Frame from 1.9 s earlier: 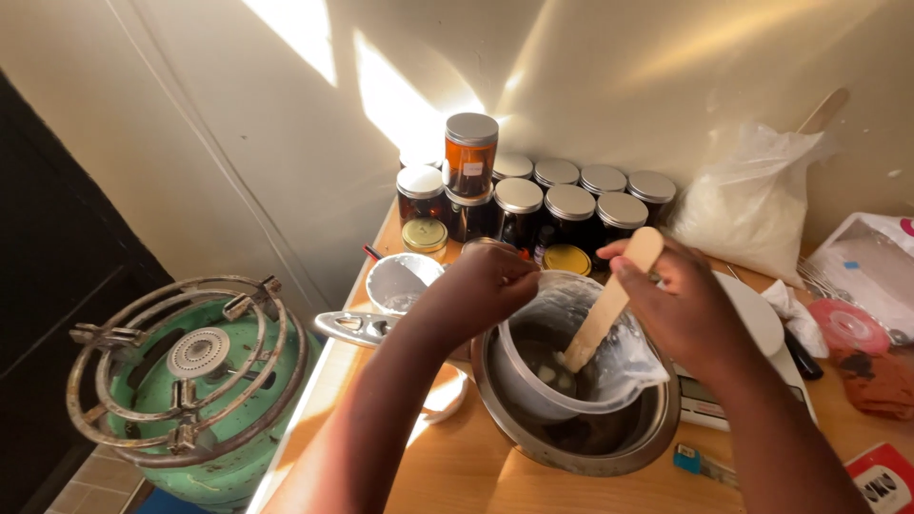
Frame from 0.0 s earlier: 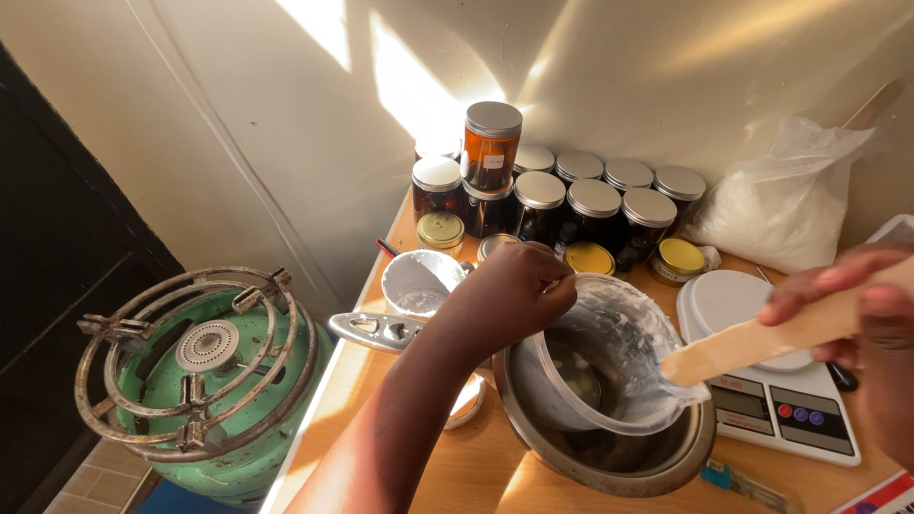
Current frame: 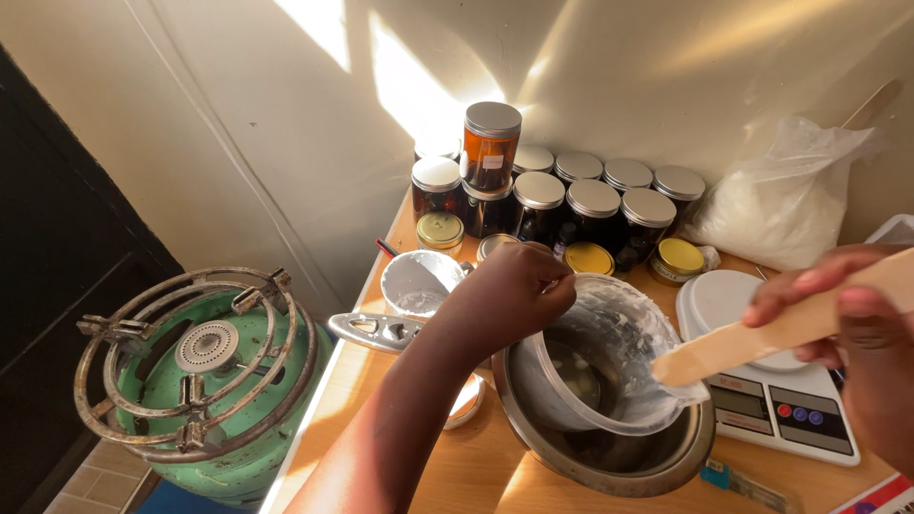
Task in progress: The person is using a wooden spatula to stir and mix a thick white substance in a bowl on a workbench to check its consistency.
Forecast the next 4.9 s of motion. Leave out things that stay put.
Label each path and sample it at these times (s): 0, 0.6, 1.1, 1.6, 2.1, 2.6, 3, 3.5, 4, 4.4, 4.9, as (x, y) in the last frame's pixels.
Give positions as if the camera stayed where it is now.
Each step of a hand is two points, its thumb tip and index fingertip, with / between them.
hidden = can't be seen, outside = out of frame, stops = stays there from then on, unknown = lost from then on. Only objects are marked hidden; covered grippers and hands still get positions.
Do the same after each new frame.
wooden spatula: (788, 323) (795, 334) (805, 343) (789, 323) (752, 327) (778, 321) (778, 325) (786, 319) (762, 314) (759, 299) (795, 299)
right hand: (845, 288)/(804, 293) (910, 376)/(854, 286) (874, 289)/(836, 310) (885, 266)/(843, 272) (758, 299)/(725, 279) (834, 281)/(763, 334) (871, 278)/(802, 306) (887, 261)/(844, 224) (788, 288)/(752, 286) (791, 285)/(750, 243) (845, 278)/(829, 295)

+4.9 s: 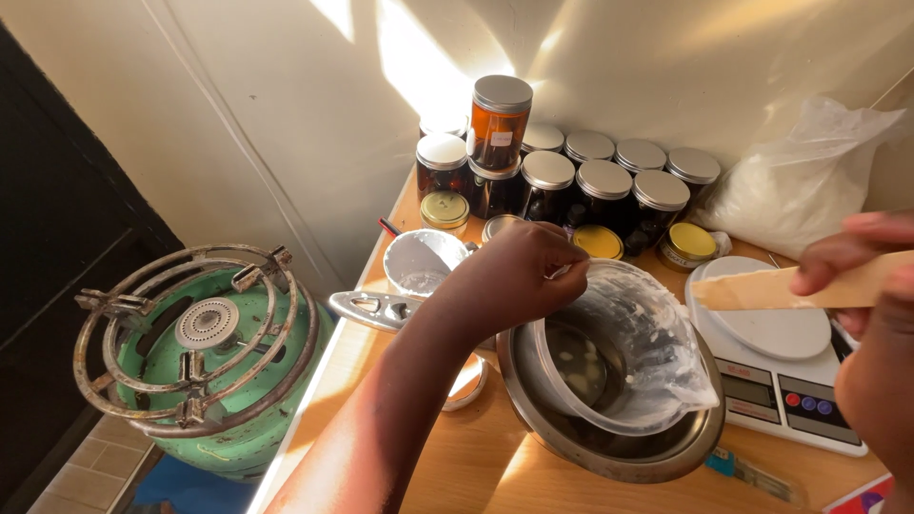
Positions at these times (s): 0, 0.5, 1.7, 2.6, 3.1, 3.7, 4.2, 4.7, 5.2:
wooden spatula: (814, 287) hidden (802, 281) (801, 297) (801, 311) (709, 305) (789, 297) (695, 309) (780, 302)

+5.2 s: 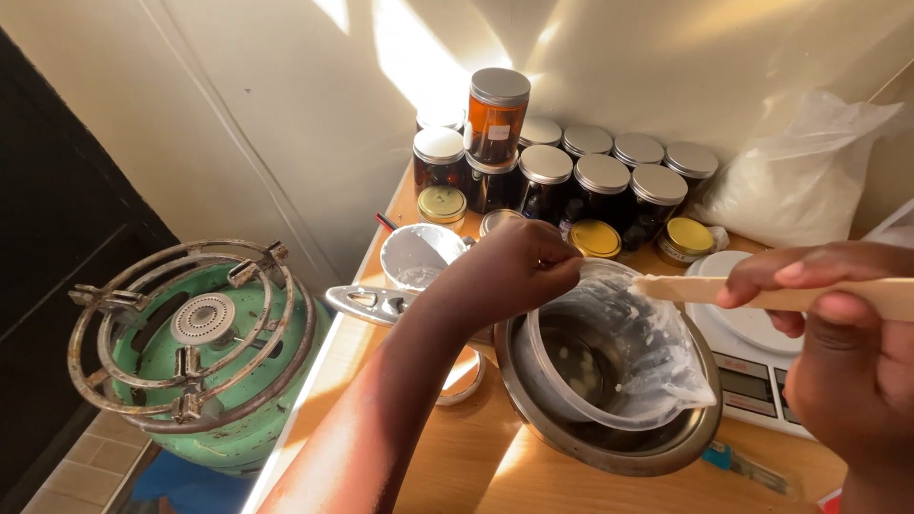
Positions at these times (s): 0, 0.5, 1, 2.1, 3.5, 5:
wooden spatula: (778, 296) (701, 319) (770, 312) (677, 322) (769, 311) (625, 256)
clear plastic measuring jug: (608, 346) (610, 353) (612, 355) (614, 359) stops
left hand: (572, 269)/(532, 279) (579, 269)/(534, 280) (580, 272)/(533, 283) (584, 275)/(538, 284) (591, 273)/(541, 289) (590, 255)/(538, 282)
right hand: (848, 298)/(800, 285) (712, 333)/(688, 324) (804, 322)/(763, 301) (701, 339)/(668, 323) (805, 314)/(755, 315) (637, 225)/(618, 238)

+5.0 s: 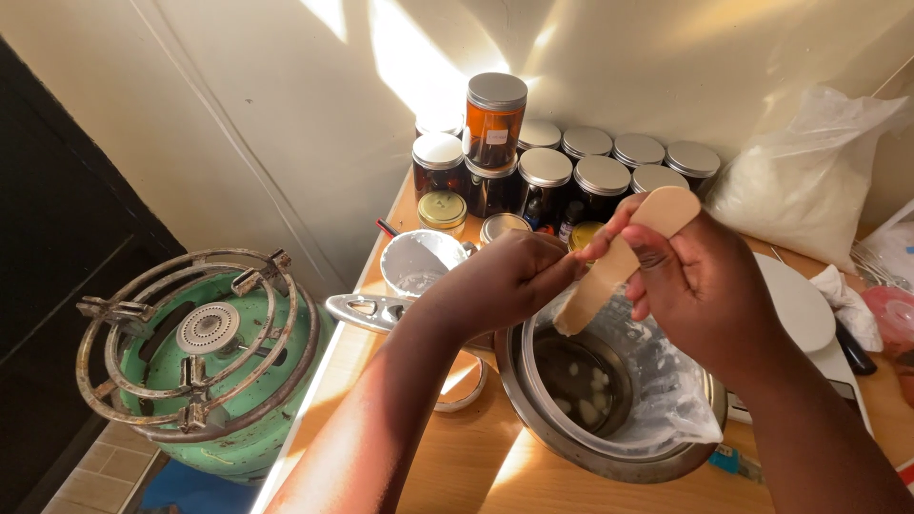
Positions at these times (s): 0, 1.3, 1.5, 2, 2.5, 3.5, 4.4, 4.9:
wooden spatula: (623, 258) (597, 253) (611, 260) (761, 244) (760, 282) (767, 236) (744, 253) (796, 248)
clear plastic measuring jug: (610, 367) (604, 371) (608, 372) (618, 366) (613, 336) (616, 356) (619, 367) (620, 367)
left hand: (588, 257)/(536, 285) (579, 242)/(543, 281) (587, 246)/(571, 291) (589, 245)/(545, 283) (579, 232)/(528, 272) (584, 251)/(530, 279) (591, 258)/(534, 284) (591, 257)/(534, 282)
right hand: (634, 227)/(615, 240) (611, 246)/(604, 258) (600, 266)/(579, 285) (828, 198)/(791, 182) (778, 253)/(776, 249) (809, 190)/(832, 184) (801, 204)/(782, 210) (904, 193)/(878, 189)

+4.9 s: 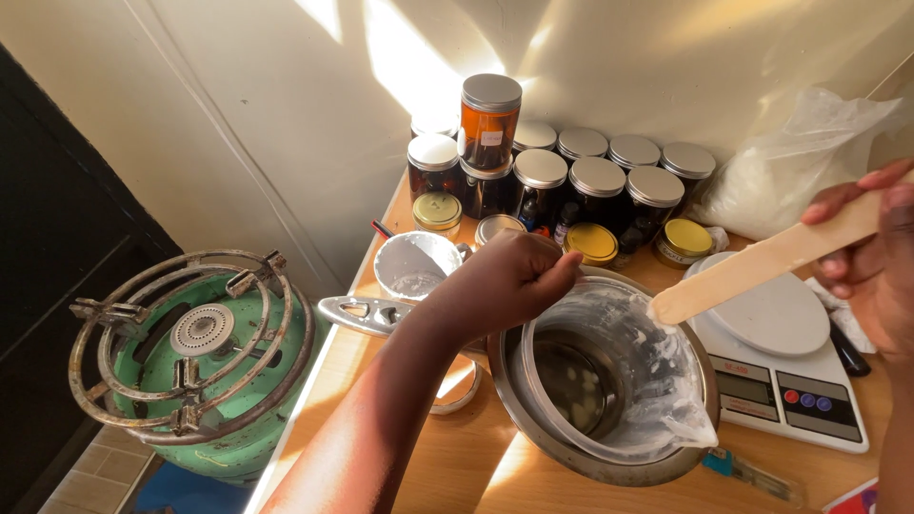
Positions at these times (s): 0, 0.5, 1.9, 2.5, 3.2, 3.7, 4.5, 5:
wooden spatula: (788, 250) (794, 300) (627, 362) (624, 368) (673, 320) (609, 338) (635, 345) (653, 316)
left hand: (582, 259)/(526, 284) (580, 254)/(526, 283) (593, 275)/(539, 299) (601, 279)/(549, 305) (592, 271)/(539, 295) (597, 272)/(543, 300) (589, 264)/(531, 285) (587, 262)/(530, 280)
right hand: (895, 194)/(870, 190) (900, 211)/(869, 219) (636, 346)/(607, 354) (634, 345)/(603, 357) (688, 309)/(662, 300) (622, 311)/(596, 330) (642, 317)/(619, 329) (654, 302)/(636, 305)

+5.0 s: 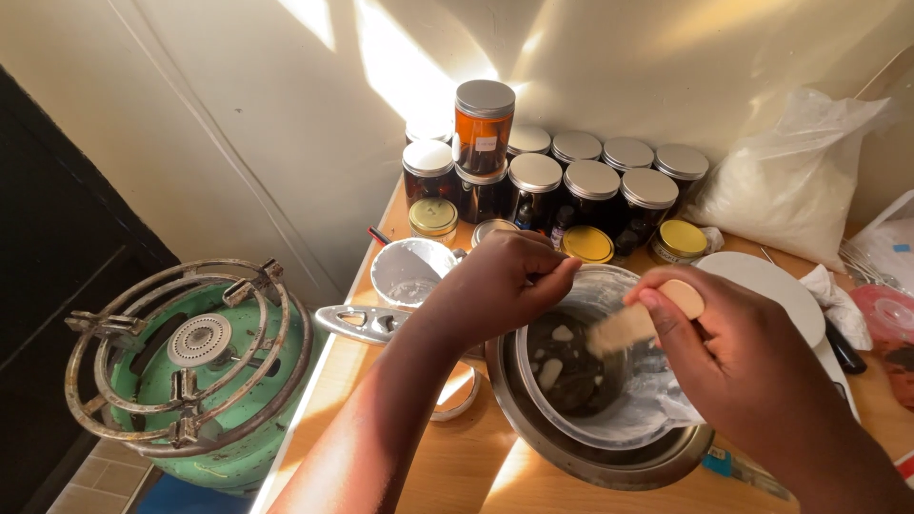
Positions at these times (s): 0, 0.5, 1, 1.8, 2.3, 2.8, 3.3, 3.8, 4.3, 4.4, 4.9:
wooden spatula: (644, 318) (617, 313) (688, 297) (754, 273) (804, 291) (794, 313) (741, 301) (623, 365) (780, 306) (783, 309) (793, 319)
left hand: (578, 266)/(522, 285) (583, 269)/(529, 296) (583, 270)/(527, 293) (581, 275)/(528, 297) (582, 270)/(530, 309) (577, 268)/(521, 287) (574, 269)/(518, 288) (581, 272)/(527, 296) stops
right hand: (645, 304)/(628, 308) (639, 314)/(608, 312) (732, 253)/(708, 265) (796, 239)/(776, 239) (851, 244)/(903, 321) (888, 237)/(803, 284) (808, 290)/(761, 279) (624, 351)/(605, 362) (852, 270)/(819, 242) (831, 281)/(805, 245) (811, 297)/(792, 231)

